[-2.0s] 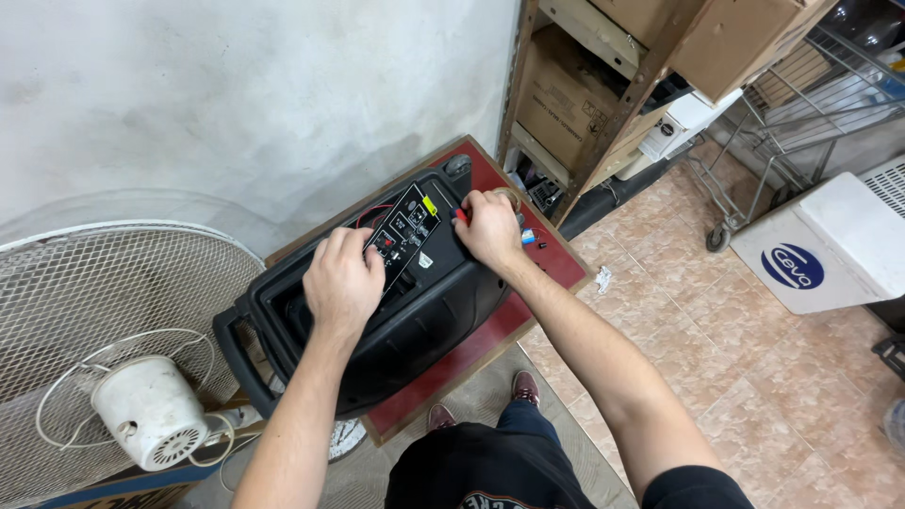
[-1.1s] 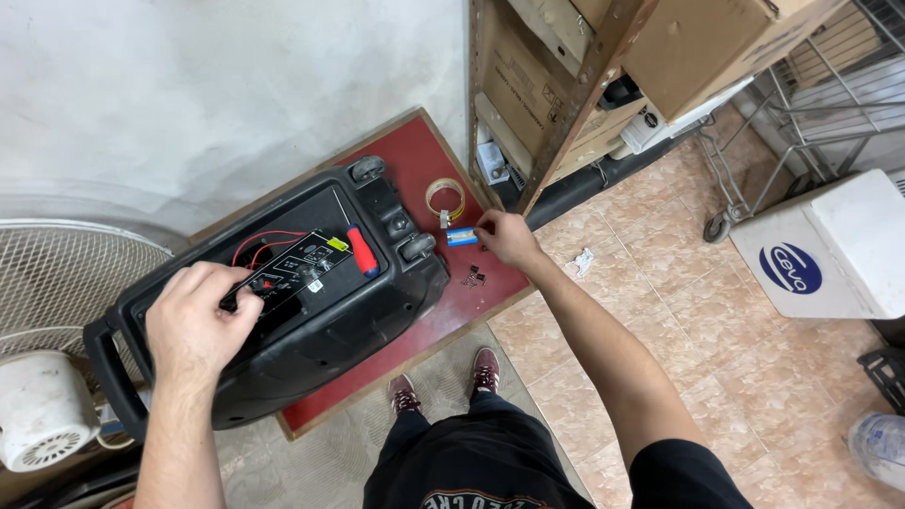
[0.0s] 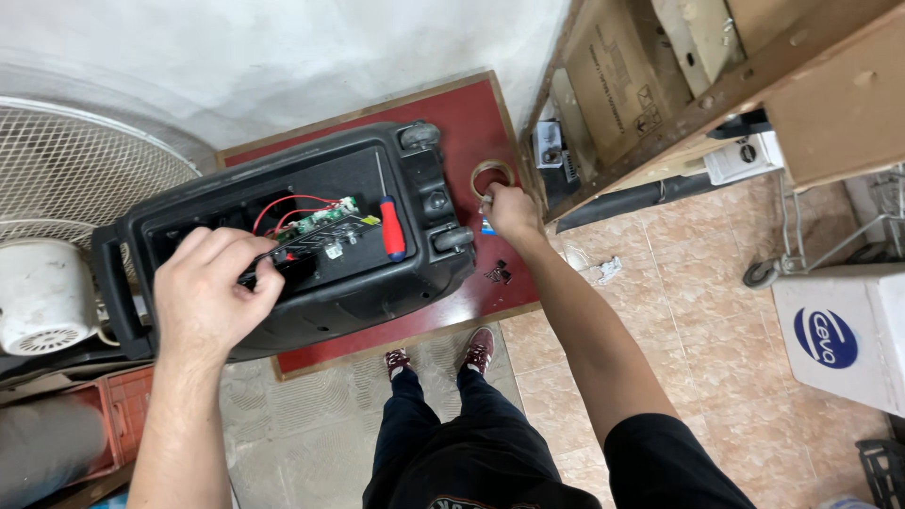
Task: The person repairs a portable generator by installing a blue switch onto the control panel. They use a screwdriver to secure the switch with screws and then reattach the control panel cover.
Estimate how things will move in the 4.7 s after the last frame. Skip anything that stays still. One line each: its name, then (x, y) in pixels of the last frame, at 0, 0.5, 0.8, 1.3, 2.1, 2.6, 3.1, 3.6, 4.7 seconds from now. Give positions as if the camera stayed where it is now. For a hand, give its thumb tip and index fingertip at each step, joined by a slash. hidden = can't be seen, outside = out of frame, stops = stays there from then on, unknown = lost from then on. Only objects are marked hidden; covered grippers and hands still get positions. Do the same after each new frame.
black control panel with circuit board: (303, 242) (298, 234) (311, 224) (329, 237) (319, 234) (324, 236) stops
small whitish metal bracket: (485, 202) (488, 191) (481, 166) (348, 192) (335, 184) (326, 194) (330, 189) (335, 183) hidden
left hand: (256, 258)/(272, 253) (283, 238)/(278, 230) (308, 226)/(304, 211) (320, 230)/(320, 225) (324, 223)/(325, 171) (331, 229)/(321, 177) (331, 226)/(328, 170) (336, 220)/(329, 167) (337, 234)/(322, 176)
right hand: (487, 203)/(490, 200) (481, 199)/(488, 187) (495, 157)/(498, 150) (356, 172)/(352, 160) (344, 167)/(344, 154) (347, 183)/(346, 176) (345, 175)/(345, 193) (342, 167)/(337, 184) (339, 170)/(320, 181)

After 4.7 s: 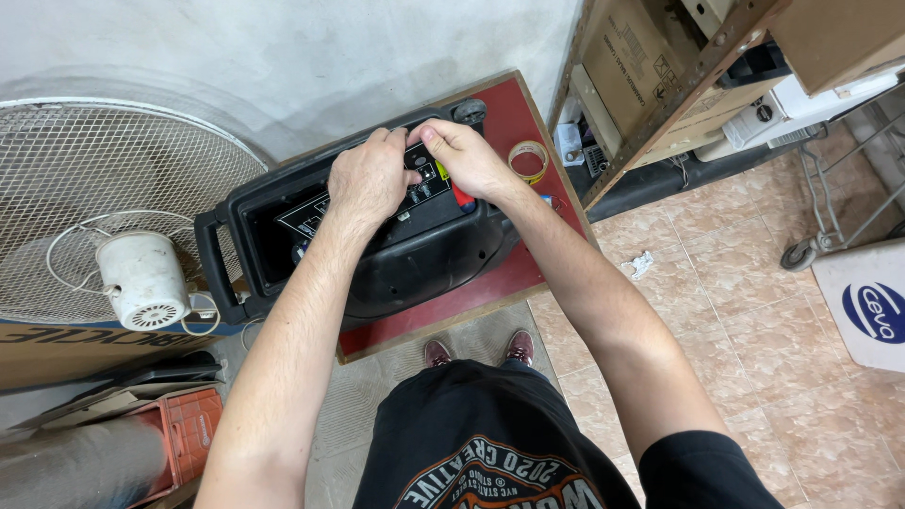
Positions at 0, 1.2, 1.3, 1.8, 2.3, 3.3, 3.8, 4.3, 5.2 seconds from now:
blue switch module: (547, 199) (547, 199) (547, 199) (547, 199) (547, 199) (547, 199) (547, 199) (547, 199) (529, 209)
right hand: (421, 122)/(403, 138) (418, 121)/(406, 138) (417, 120)/(406, 136) (418, 124)/(406, 136) (419, 128)/(409, 138) (420, 129)/(408, 139) (420, 130)/(411, 139) (422, 130)/(411, 139) (536, 214)/(533, 200)

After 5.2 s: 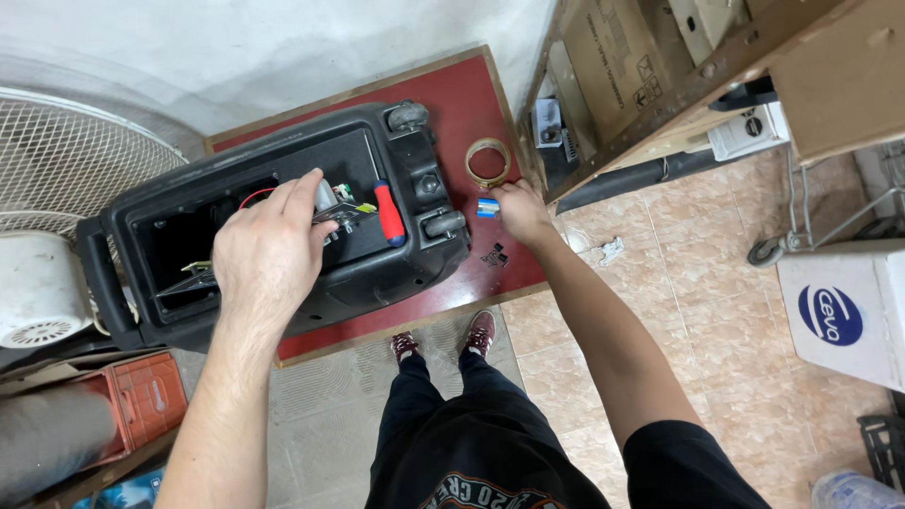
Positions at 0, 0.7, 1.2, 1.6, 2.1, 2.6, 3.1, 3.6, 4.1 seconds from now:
black control panel with circuit board: (322, 226) (332, 223) (222, 272) (220, 271) (216, 272) (219, 273) (205, 281) (211, 277) (193, 283)
blue switch module: (489, 208) (475, 137) (348, 153) (360, 150) (355, 178) (345, 182) (339, 176) (336, 179) (331, 190)
right hand: (496, 215)/(494, 199) (487, 141)/(488, 87) (363, 146)/(356, 109) (371, 153)/(388, 129) (375, 188)/(361, 168) (371, 195)/(350, 162) (363, 187)/(338, 157) (367, 184)/(345, 158) (365, 187)/(346, 170)

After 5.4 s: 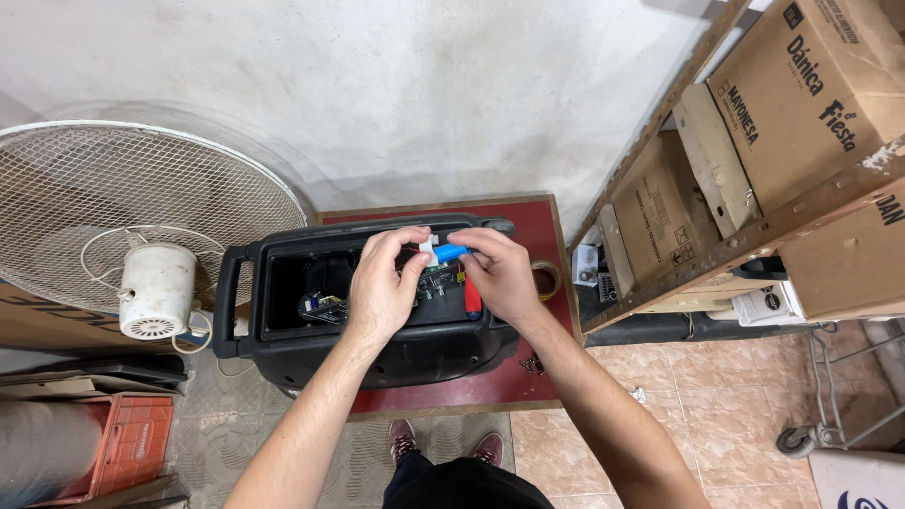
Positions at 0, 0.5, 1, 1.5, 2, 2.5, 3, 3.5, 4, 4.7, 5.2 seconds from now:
black control panel with circuit board: (423, 284) (341, 304) (343, 305) (346, 302) (345, 300) (344, 298) (344, 296) (345, 298) (345, 299) (421, 282) (425, 289)
left hand: (429, 254)/(427, 239) (458, 281)/(437, 233) (443, 282)/(435, 248) (432, 287)/(429, 242) (433, 282)/(432, 243) (432, 289)/(430, 246) (431, 283)/(432, 243) (433, 283)/(429, 246) (432, 285)/(429, 246) (426, 289)/(427, 252) (431, 296)/(424, 252)
right hand: (466, 256)/(449, 234) (453, 245)/(455, 223) (459, 249)/(454, 234) (452, 261)/(458, 243) (451, 258)/(453, 245) (452, 258)/(456, 245) (452, 255)/(456, 244) (451, 255)/(454, 245) (453, 260)/(457, 251) (571, 325)/(573, 327) (550, 352)/(550, 353)

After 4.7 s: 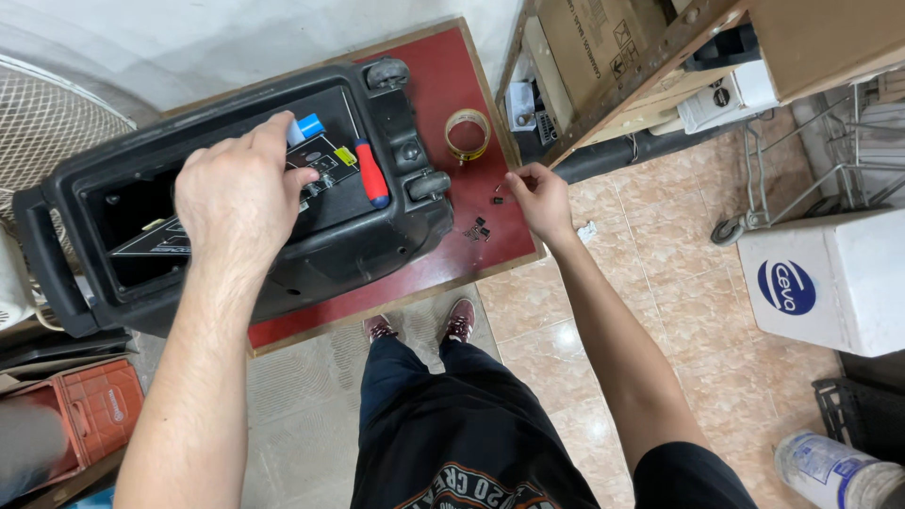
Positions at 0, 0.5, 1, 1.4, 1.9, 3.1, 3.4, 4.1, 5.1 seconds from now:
black control panel with circuit board: (290, 170) (301, 178) (301, 177) (303, 175) (303, 175) (200, 213) (210, 213) stops
small black screw: hidden hidden hidden hidden (465, 220) (374, 157) (332, 140) (322, 94) (314, 96)
left hand: (302, 177)/(281, 123) (314, 185)/(280, 125) (316, 186)/(284, 125) (319, 185)/(285, 125) (317, 183)/(285, 125) (313, 164)/(289, 115) (316, 160)/(290, 124) (320, 167)/(291, 132) (321, 172)/(292, 114)
right hand: (506, 176)/(509, 178) (490, 212)/(491, 213) (478, 224)/(483, 232) (480, 226)/(486, 225) (465, 232)/(466, 229) (385, 156)/(381, 142) (339, 142)/(331, 130) (332, 101)/(325, 92) (326, 101)/(319, 88)

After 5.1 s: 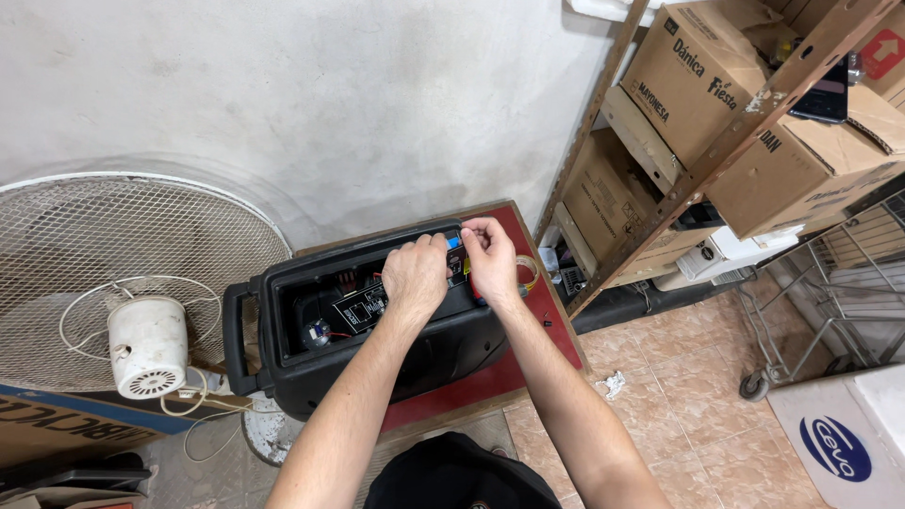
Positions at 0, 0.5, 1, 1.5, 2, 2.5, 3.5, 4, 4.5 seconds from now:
small black screw: (461, 228) (456, 259) (453, 261) (454, 259) hidden hidden hidden hidden hidden
right hand: (468, 230)/(464, 224) (461, 261)/(461, 255) (458, 262)/(457, 256) (459, 258)/(456, 261) (452, 263)/(449, 269) stops

